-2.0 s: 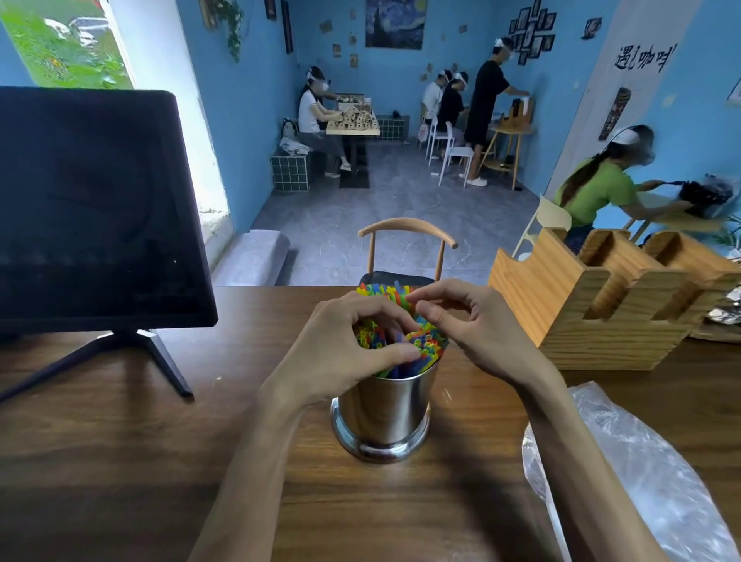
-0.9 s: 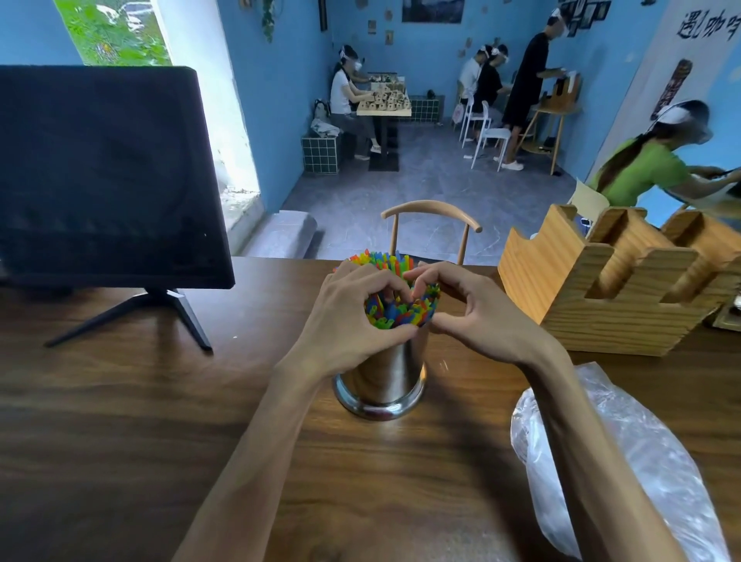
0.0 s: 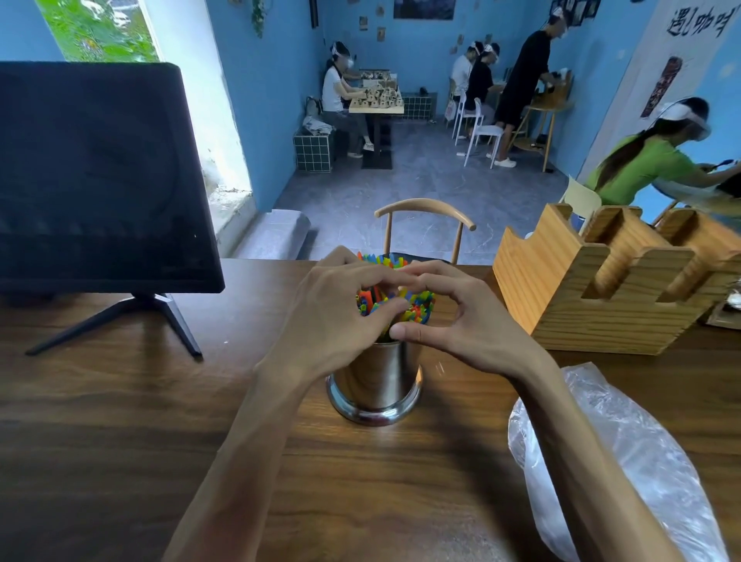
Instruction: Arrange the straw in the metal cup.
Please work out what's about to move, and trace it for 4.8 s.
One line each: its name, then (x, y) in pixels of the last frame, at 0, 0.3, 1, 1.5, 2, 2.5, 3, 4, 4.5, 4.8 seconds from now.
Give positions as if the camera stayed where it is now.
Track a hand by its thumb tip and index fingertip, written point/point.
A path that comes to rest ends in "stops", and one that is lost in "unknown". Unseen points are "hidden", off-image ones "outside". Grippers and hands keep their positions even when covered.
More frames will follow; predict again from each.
yellow straw: hidden hidden (446, 221) (387, 293) hidden hidden hidden hidden hidden hidden
green straw: hidden hidden hidden hidden hidden hidden hidden (347, 227) (424, 200) (392, 234)
left hand: (407, 301)/(418, 274) (413, 273)/(415, 263) (350, 247)/(340, 226) (368, 268)/(376, 262) (371, 263)/(382, 252) (378, 270)/(382, 259) (380, 256)/(379, 249) (267, 214)/(273, 202) (352, 241)/(374, 250) (367, 237)/(376, 225)
right hand: (393, 329)/(393, 298) (383, 318)/(384, 293) (483, 198)/(470, 185) (385, 259)/(387, 260) (399, 257)/(389, 254) (392, 266)/(386, 259) (392, 268)/(383, 256) (402, 242)/(397, 239) (406, 214)/(398, 218) (383, 243)/(377, 223)

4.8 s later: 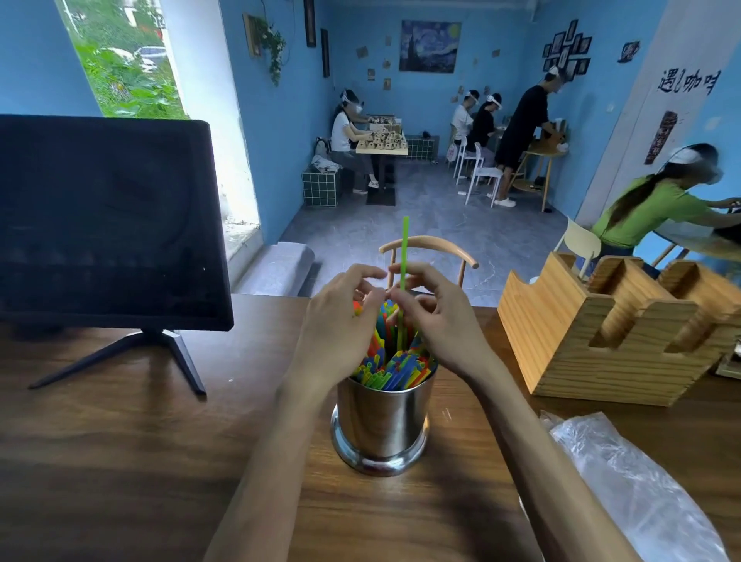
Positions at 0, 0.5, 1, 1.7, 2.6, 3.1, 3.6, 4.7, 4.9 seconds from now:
yellow straw: hidden hidden hidden hidden (371, 296) (374, 255) (439, 284) hidden hidden
green straw: hidden hidden hidden hidden hidden hidden hidden (350, 292) (339, 280)
left hand: (378, 284)/(387, 272) (399, 308)/(405, 303) (390, 384)/(381, 351) (382, 364)/(386, 344) (373, 246)/(379, 221) (299, 239)/(286, 246) (391, 398)/(383, 356) (321, 228)/(314, 206) (288, 230)/(274, 217)
right hand: (394, 290)/(388, 271) (394, 318)/(391, 262) (393, 320)/(377, 297) (390, 317)/(374, 300) (395, 314)/(375, 302) (449, 268)/(435, 263) (452, 246)/(452, 220) (390, 314)/(380, 309) (395, 317)/(380, 304)

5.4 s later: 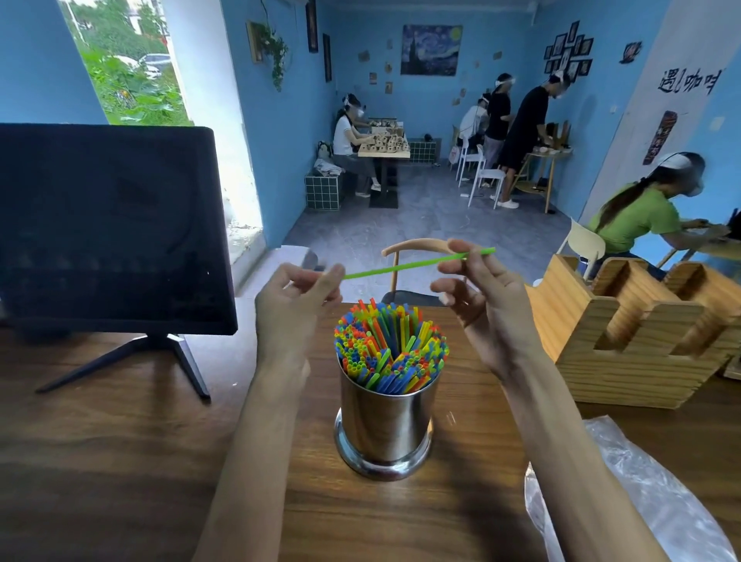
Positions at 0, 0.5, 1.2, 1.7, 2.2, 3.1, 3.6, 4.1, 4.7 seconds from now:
green straw: (415, 264) (414, 311) hidden hidden hidden hidden hidden hidden hidden
orange straw: hidden hidden (366, 292) (362, 256) (430, 286) (417, 310) hidden hidden hidden
orange straw: hidden hidden hidden hidden hidden hidden (356, 284) (427, 264) (380, 300)
left hand: (337, 267)/(322, 282) (361, 304)/(365, 292) (344, 240)/(349, 230) (309, 218)/(310, 210) (340, 284)/(343, 289) (366, 295)/(364, 290) (318, 220)/(320, 207) (358, 275)/(352, 256) (394, 278)/(400, 253)
right hand: (467, 253)/(447, 250) (413, 282)/(407, 261) (389, 303)/(379, 286) (400, 288)/(388, 294) (481, 248)/(491, 238) (419, 275)/(424, 264) (387, 315)/(379, 312) (432, 262)/(408, 265) (377, 327)/(372, 320)

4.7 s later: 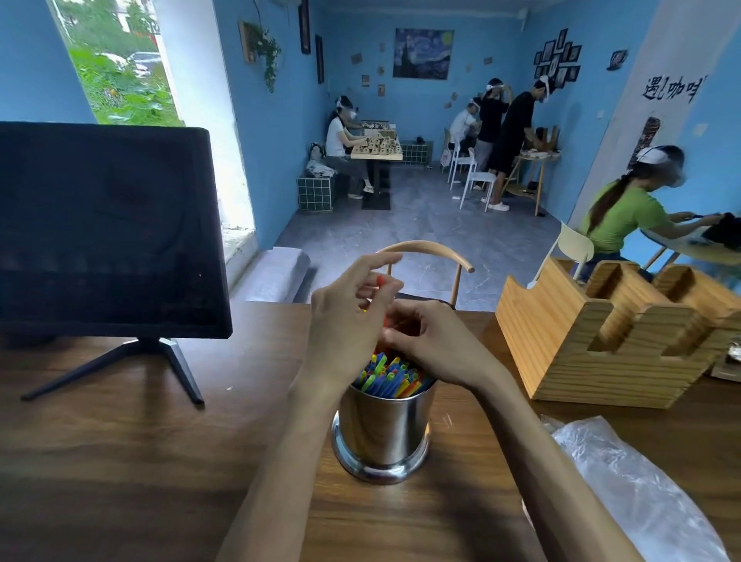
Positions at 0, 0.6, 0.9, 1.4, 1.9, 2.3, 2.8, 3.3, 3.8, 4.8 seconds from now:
green straw: hidden hidden hidden (356, 287) (411, 277) (422, 291) hidden hidden hidden hidden
left hand: (395, 281)/(401, 256) (409, 336)/(399, 337) (409, 365)/(404, 351) (296, 213)/(310, 211) (355, 280)/(371, 276) (422, 373)/(415, 347) (402, 394)/(415, 355) (408, 394)/(400, 364) (407, 377)/(408, 358) (417, 330)/(429, 320)
right hand: (377, 330)/(371, 323) (381, 332)/(377, 326) (384, 318)/(370, 308) (390, 301)/(370, 312) (451, 264)/(442, 270) (422, 278)/(432, 239) (393, 311)/(387, 301) (393, 314)/(386, 306) (392, 314)/(385, 305) (406, 295)/(387, 302)

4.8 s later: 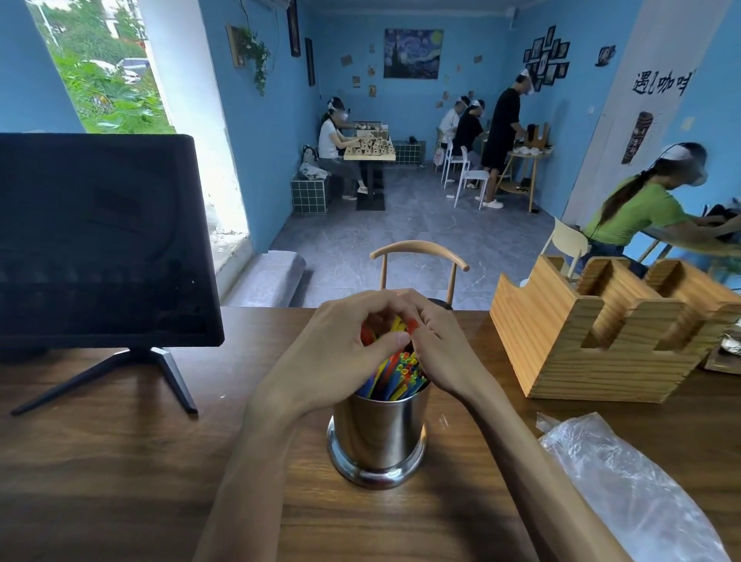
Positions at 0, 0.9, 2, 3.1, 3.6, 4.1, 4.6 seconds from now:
bunch of yellow and orange straws: (389, 353) (352, 263) (376, 329) hidden hidden hidden hidden
left hand: (406, 334)/(417, 324) (301, 211)/(279, 195) (388, 277)/(397, 244) (402, 367)/(395, 344) (403, 374)/(403, 363) (386, 337)/(408, 325) (399, 272)/(405, 260)
right hand: (396, 298)/(377, 305) (387, 312)/(382, 305) (364, 344)/(369, 348) (394, 300)/(377, 299) (391, 309)/(377, 310) (393, 309)/(377, 315) (375, 331)/(368, 332)

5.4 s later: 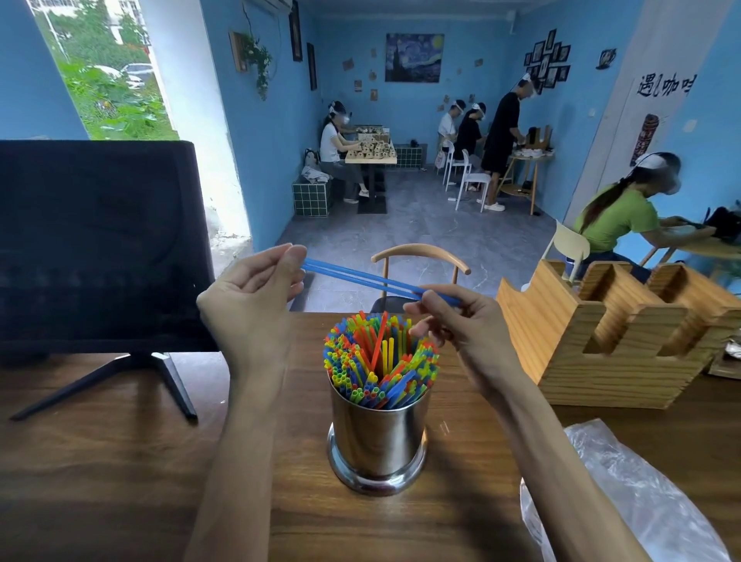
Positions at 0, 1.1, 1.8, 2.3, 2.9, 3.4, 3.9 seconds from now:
pair of blue straws: (376, 282) (354, 296) (422, 261) (405, 312) hidden hidden hidden
orange straw: (380, 342) (380, 342) (380, 342) (356, 304) (321, 247) (380, 273) (409, 301)
left hand: (297, 249)/(289, 247) (299, 274)/(276, 264) (332, 280)/(332, 286) (394, 350)/(389, 337) (281, 226)/(240, 200) (334, 272)/(310, 281) (418, 396)/(414, 368)
right hand: (428, 296)/(416, 291) (408, 315)/(396, 302) (451, 246)/(445, 240) (394, 299)/(398, 244) (399, 306)/(381, 295) (435, 253)/(433, 232) (401, 273)/(409, 246)

